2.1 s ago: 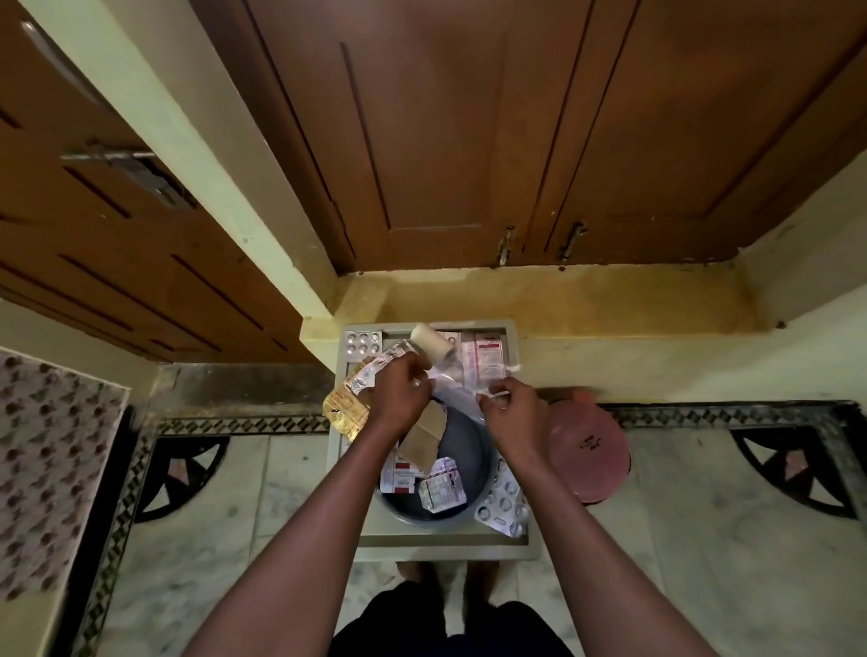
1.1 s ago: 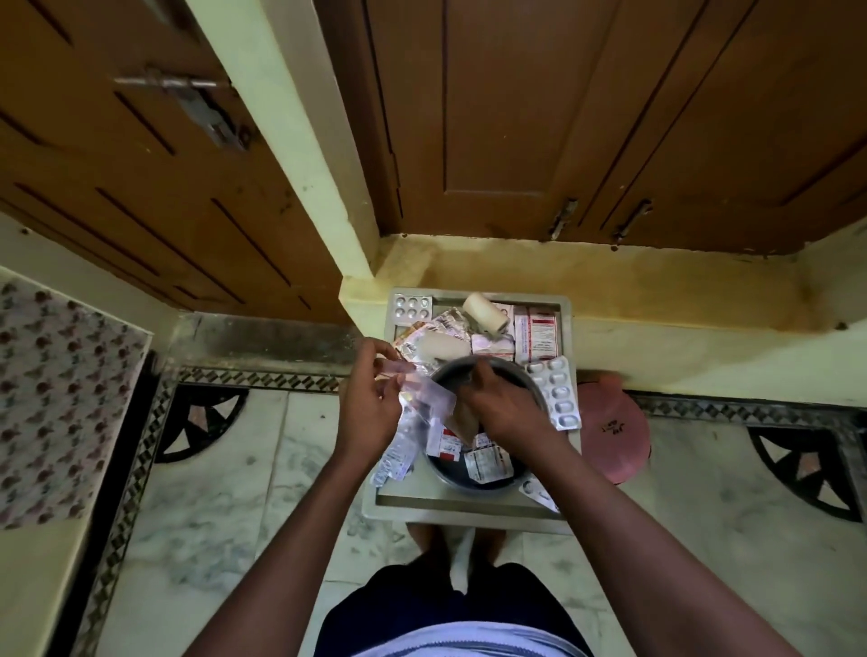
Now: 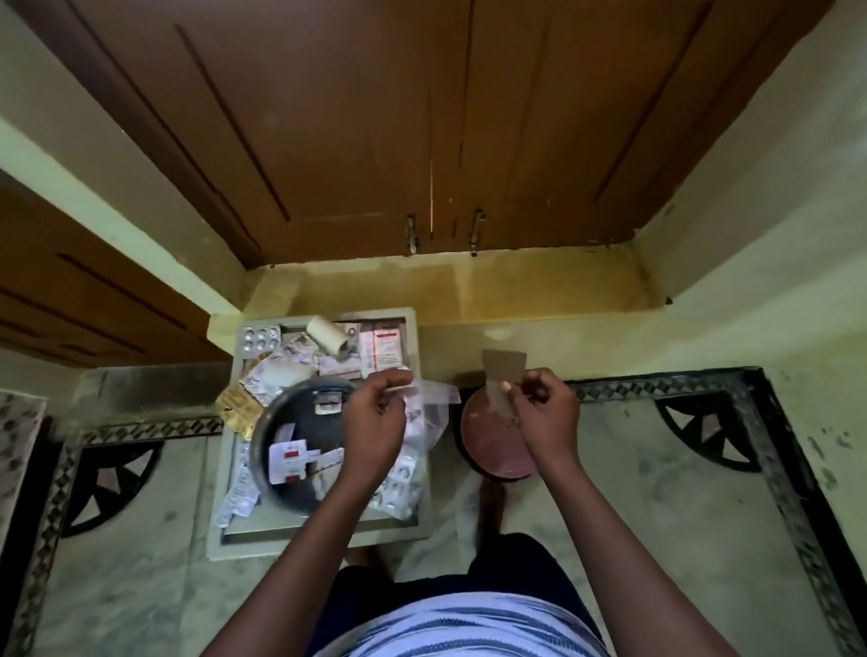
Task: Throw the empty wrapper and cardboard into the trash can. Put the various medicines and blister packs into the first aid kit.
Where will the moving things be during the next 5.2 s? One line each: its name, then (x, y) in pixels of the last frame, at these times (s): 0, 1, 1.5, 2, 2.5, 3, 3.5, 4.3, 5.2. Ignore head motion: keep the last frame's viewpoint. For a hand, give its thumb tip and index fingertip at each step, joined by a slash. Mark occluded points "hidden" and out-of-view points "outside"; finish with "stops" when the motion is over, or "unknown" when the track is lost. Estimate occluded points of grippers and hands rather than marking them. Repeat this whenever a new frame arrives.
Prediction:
clear plastic wrapper: (428, 408) (504, 461) (499, 436) hidden hidden hidden hidden hidden hidden
brown cardboard piece: (503, 378) (550, 439) (524, 434) hidden hidden hidden hidden hidden hidden
cream bandage roll: (328, 336) (328, 336) (328, 336) (328, 336) (328, 336) (328, 336) (328, 336) (321, 335) (325, 354)
left hand: (389, 401)/(409, 378) (483, 461)/(498, 445) (492, 436)/(492, 426) (500, 431)/(496, 424) (524, 386)/(526, 379) (467, 399)/(468, 388) (362, 413)/(362, 398) (263, 372)/(283, 350) (267, 385)/(263, 371)
right hand: (504, 386)/(512, 385) (553, 447)/(558, 449) (535, 445)/(538, 442) (529, 438)/(527, 443) (557, 403)/(557, 400) (517, 394)/(516, 389) (413, 386)/(410, 382) (330, 362)/(329, 339) (318, 377)/(342, 355)

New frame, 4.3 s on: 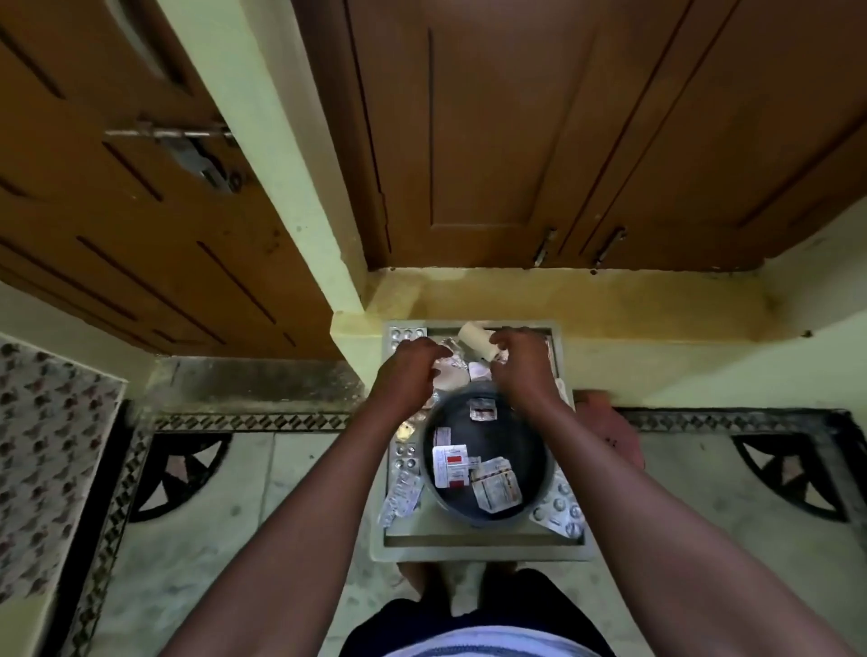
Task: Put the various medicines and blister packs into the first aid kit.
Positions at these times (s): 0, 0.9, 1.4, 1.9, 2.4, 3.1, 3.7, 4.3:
white gauze roll: (450, 375) (449, 380) (466, 420) (465, 430) (465, 430) (465, 430) (465, 430) hidden
cream bandage roll: (478, 341) (500, 363) (508, 424) (511, 424) (514, 428) (520, 432) stops
large silver foil blister pack: (434, 369) (434, 369) (434, 369) (434, 369) (433, 362) (414, 347) (400, 327) (457, 446)
gold foil blister pack: (405, 429) (405, 429) (405, 429) (405, 429) (405, 429) (410, 397) (447, 333) (521, 438)
left hand: (429, 373)/(447, 353) (454, 387)/(444, 372) (478, 427)/(456, 408) (434, 390)/(430, 390) (433, 373)/(406, 366) (397, 360)/(392, 367) (372, 336)/(380, 345) (428, 455)/(429, 458)
right hand: (499, 370)/(494, 346) (504, 383)/(518, 363) (525, 455)/(539, 444) (510, 431)/(532, 409) (493, 392)/(506, 391) (444, 373)/(437, 340) (483, 323)/(479, 325) (556, 397)/(547, 392)

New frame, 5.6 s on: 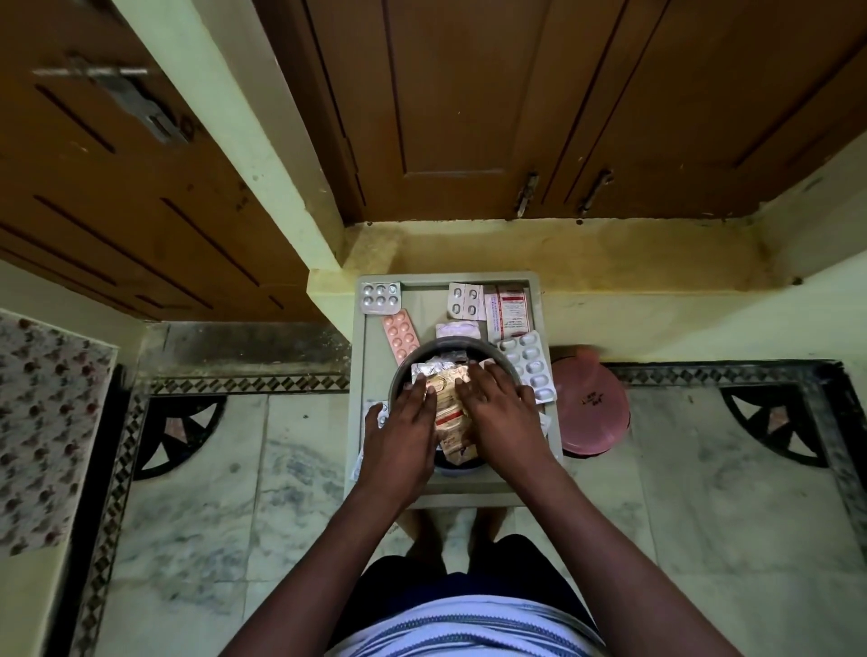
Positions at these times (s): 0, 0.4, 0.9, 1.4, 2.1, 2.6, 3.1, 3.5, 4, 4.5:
pink pill blister pack: (401, 336) (401, 336) (398, 322) (402, 323) (396, 329) (416, 348) (431, 417) (413, 397) stops
silver blister pack with large oval pills: (530, 366) (530, 366) (523, 352) (524, 352) (534, 352) (483, 359) (454, 399) (467, 424) stops
left hand: (432, 428)/(431, 383) (426, 390)/(426, 371) (427, 332)/(388, 333) (421, 338)/(396, 334) (410, 349)/(389, 336) (415, 363)/(403, 339) (424, 405)/(426, 392) (392, 328)/(398, 324) (392, 312)/(381, 283) (390, 307)/(381, 300)
right hand: (477, 445)/(466, 391) (485, 382)/(495, 359) (522, 384)/(543, 379) (515, 363)/(537, 361) (550, 355)/(556, 343) (487, 355)/(503, 341) (466, 393)/(479, 392) (478, 347)/(494, 357) (483, 315)/(527, 300) (510, 309)/(515, 301)

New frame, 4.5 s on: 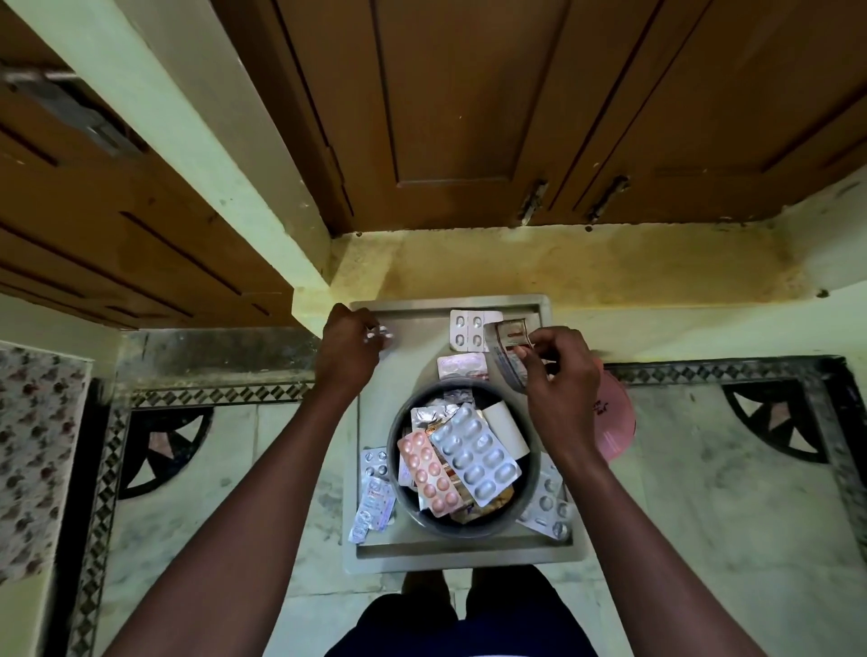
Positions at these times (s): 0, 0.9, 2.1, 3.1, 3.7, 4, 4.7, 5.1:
small silver pack of six round pills: (377, 333) (435, 448) (441, 441) (432, 483) stops
white medicine strip with red print: (509, 347) (469, 432) (489, 459) stops
white pack of six oval pills: (474, 329) (474, 329) (475, 331) (444, 428) (445, 429) (434, 430) (449, 438) (449, 438)
narrow silver strip with blue print: (373, 507) (373, 507) (373, 507) (375, 492) (378, 482) (379, 478) (324, 502) (315, 505)
silver blister strip of small pills: (374, 462) (374, 462) (374, 462) (374, 462) (374, 462) (374, 462) (374, 462) (369, 495)
left hand: (386, 340)/(375, 332) (437, 462)/(426, 435) (457, 463)/(441, 423) (396, 512)/(356, 468) (383, 506)/(364, 486) (384, 502)/(373, 496) (333, 509)/(337, 519) (325, 514)/(330, 526)
right hand: (524, 351)/(530, 344) (486, 434)/(483, 402) (470, 346)/(500, 313) (468, 420)/(464, 409) (457, 437)/(462, 420) (434, 431)/(435, 413) (382, 453)/(354, 440) (377, 457)/(343, 437)

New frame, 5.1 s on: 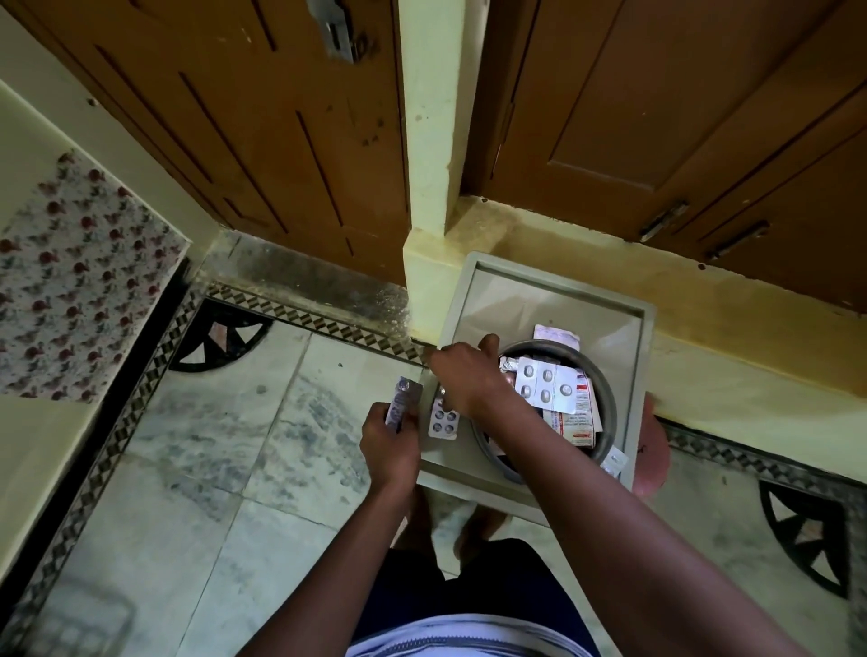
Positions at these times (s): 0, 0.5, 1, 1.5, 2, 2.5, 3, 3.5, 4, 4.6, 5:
narrow silver strip with blue print: (402, 402) (469, 358) (522, 381) (515, 381) (504, 380) stops
silver blister strip of small pills: (444, 416) (557, 373) (574, 380) (547, 368) stops
silver blister packs of round pills: (614, 463) (614, 463) (614, 463) (614, 463) (614, 463) (611, 483) (668, 448) (541, 438) (540, 431) (520, 432) (520, 432)
small white foil medicine packet: (557, 336) (557, 336) (557, 336) (557, 336) (557, 336) (557, 336) (557, 336) (557, 336) (557, 336) (556, 336) (590, 316)
left hand: (401, 417)/(406, 427) (461, 363)/(456, 355) (511, 390)/(505, 369) (507, 384)/(494, 370) (489, 381)/(479, 369) (481, 373)/(478, 373) (482, 385)/(481, 375) (489, 392)/(492, 365) (534, 445)/(515, 377) (535, 318)/(528, 329) (531, 318)/(535, 317)
right hand: (463, 386)/(436, 359) (543, 382)/(558, 370) (580, 382)/(587, 369) (561, 414)/(554, 397) (627, 442)/(625, 425) (583, 485)/(609, 450) (665, 455)/(656, 424) (564, 429)/(569, 407) (567, 395)/(586, 392) (568, 350)/(585, 349) (607, 332)/(619, 332)

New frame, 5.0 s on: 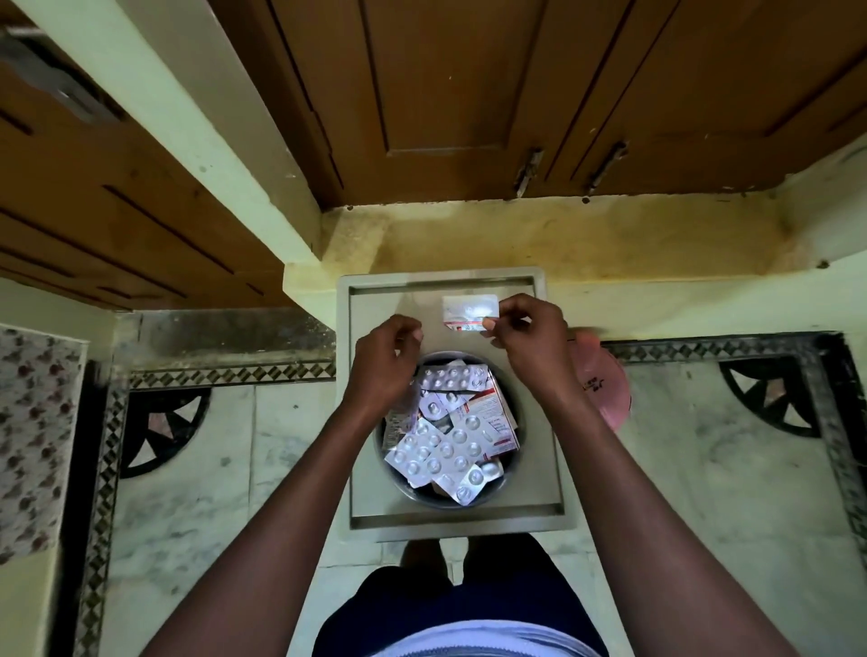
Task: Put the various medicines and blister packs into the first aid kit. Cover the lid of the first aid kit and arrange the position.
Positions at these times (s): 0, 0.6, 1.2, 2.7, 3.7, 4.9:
small white foil medicine packet: (470, 312) (441, 410) (440, 405) hidden hidden hidden
green first aid kit lid: hidden hidden hidden (464, 394) (442, 424) (433, 417)
left hand: (413, 334)/(420, 329) (376, 417)/(377, 398) (368, 419)/(374, 436) (407, 383)/(419, 390) (370, 383)/(377, 370) (368, 368)/(380, 373)
right hand: (490, 323)/(497, 323) (474, 402)/(484, 399) (527, 443)/(518, 431) (450, 443)/(453, 434) (501, 407)/(507, 413) (495, 374)/(494, 391)

